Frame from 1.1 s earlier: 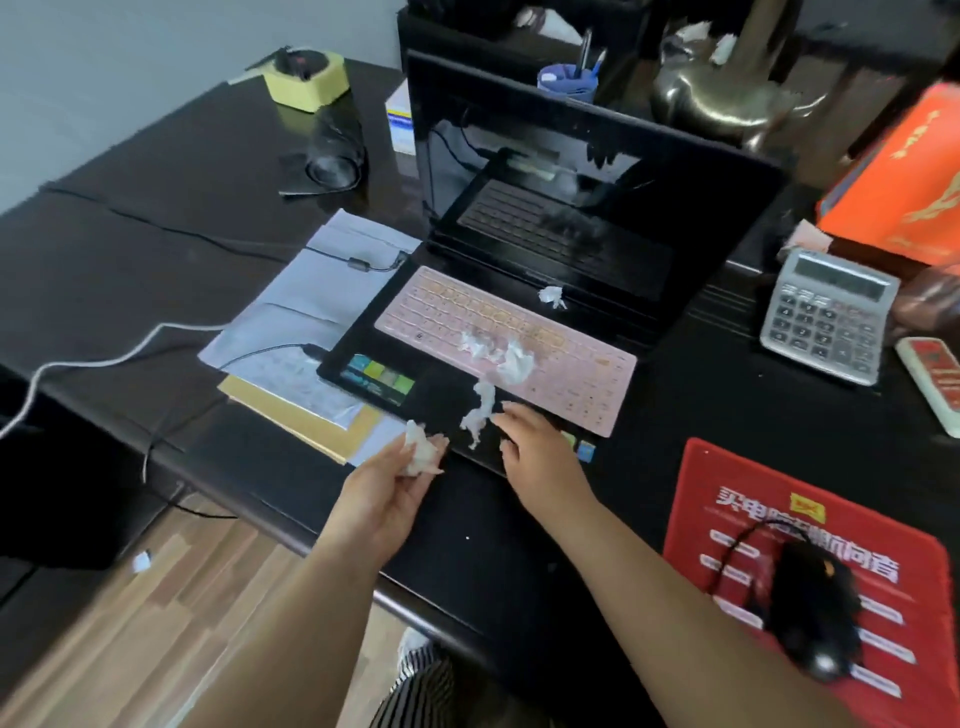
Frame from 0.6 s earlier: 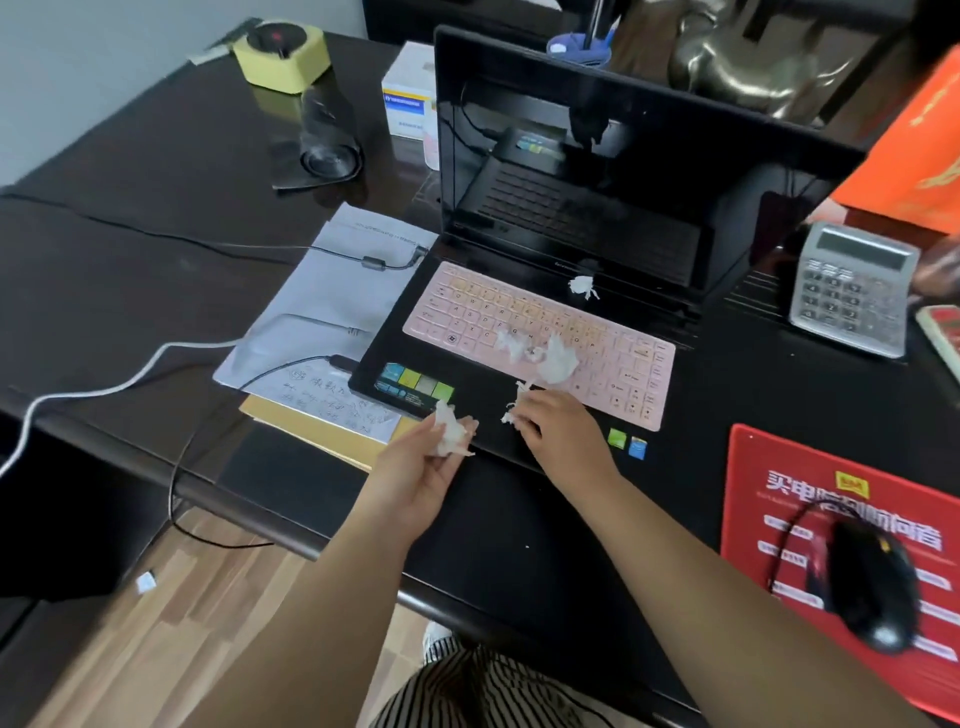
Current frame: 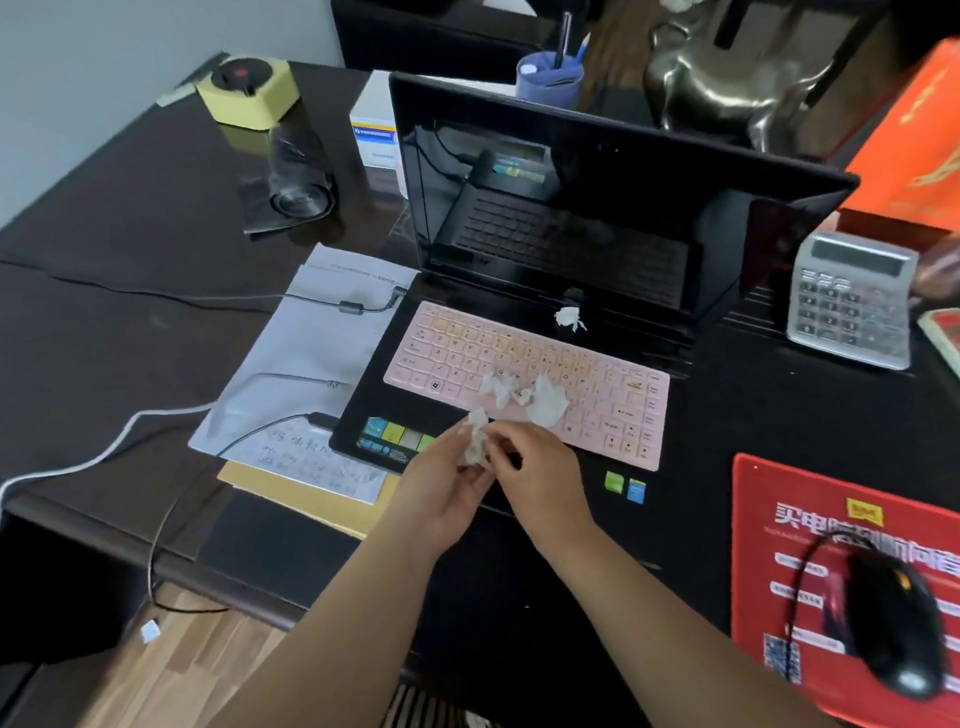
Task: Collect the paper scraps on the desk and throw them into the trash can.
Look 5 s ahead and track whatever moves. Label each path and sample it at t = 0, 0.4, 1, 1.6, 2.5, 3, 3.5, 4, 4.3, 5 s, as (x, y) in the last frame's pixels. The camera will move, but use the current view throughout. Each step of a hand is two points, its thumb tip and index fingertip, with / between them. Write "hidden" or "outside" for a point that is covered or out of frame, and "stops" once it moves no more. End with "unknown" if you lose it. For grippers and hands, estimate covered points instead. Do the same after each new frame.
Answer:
crumpled white paper wad: (475, 440) (440, 401) (461, 398) (495, 396) (468, 382) (481, 381) (458, 354) (452, 327) (448, 327) (421, 337)
crumpled white paper scrap: (546, 401) (554, 404) (541, 400) (527, 395) hidden hidden hidden hidden hidden hidden
twisted white paper scrap: (501, 387) (501, 387) (512, 440) (511, 450) (515, 455) (490, 364) hidden hidden hidden hidden
small white paper scrap: (569, 317) (569, 317) (569, 317) (569, 317) (569, 317) (569, 317) (569, 317) (559, 316) (531, 315) (440, 315)
left hand: (472, 427)/(499, 415) (443, 400)/(458, 382) (468, 399)/(483, 383) (496, 384)/(516, 379) (476, 382)/(483, 371) (490, 364)/(504, 359) (463, 342)/(475, 334) (456, 318)/(463, 309) (450, 320)/(460, 310) (426, 314)/(445, 310)
right hand: (486, 436)/(481, 423) (537, 391)/(532, 363) (542, 482)/(528, 438) (534, 379)/(533, 359) (518, 465)/(510, 457) (490, 374)/(495, 351) (451, 374)/(461, 326) (555, 317)/(563, 295) (553, 352)/(546, 332) (423, 325)/(426, 323)

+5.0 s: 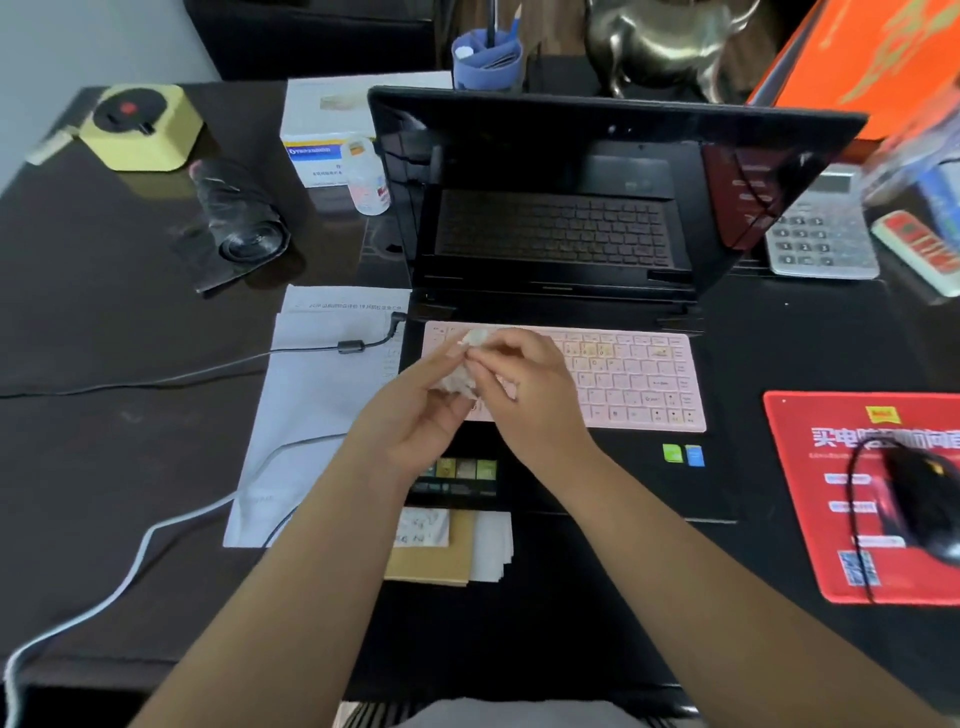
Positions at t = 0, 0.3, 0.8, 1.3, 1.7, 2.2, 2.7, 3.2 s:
crumpled white paper wad: (466, 368) (428, 400) (738, 471) outside outside outside outside outside
left hand: (464, 343)/(481, 333) (425, 377)/(451, 360) (751, 450)/(796, 452) outside outside outside outside outside
right hand: (471, 357)/(464, 351) (438, 395)/(420, 366) (761, 472)/(747, 431) outside outside outside outside outside

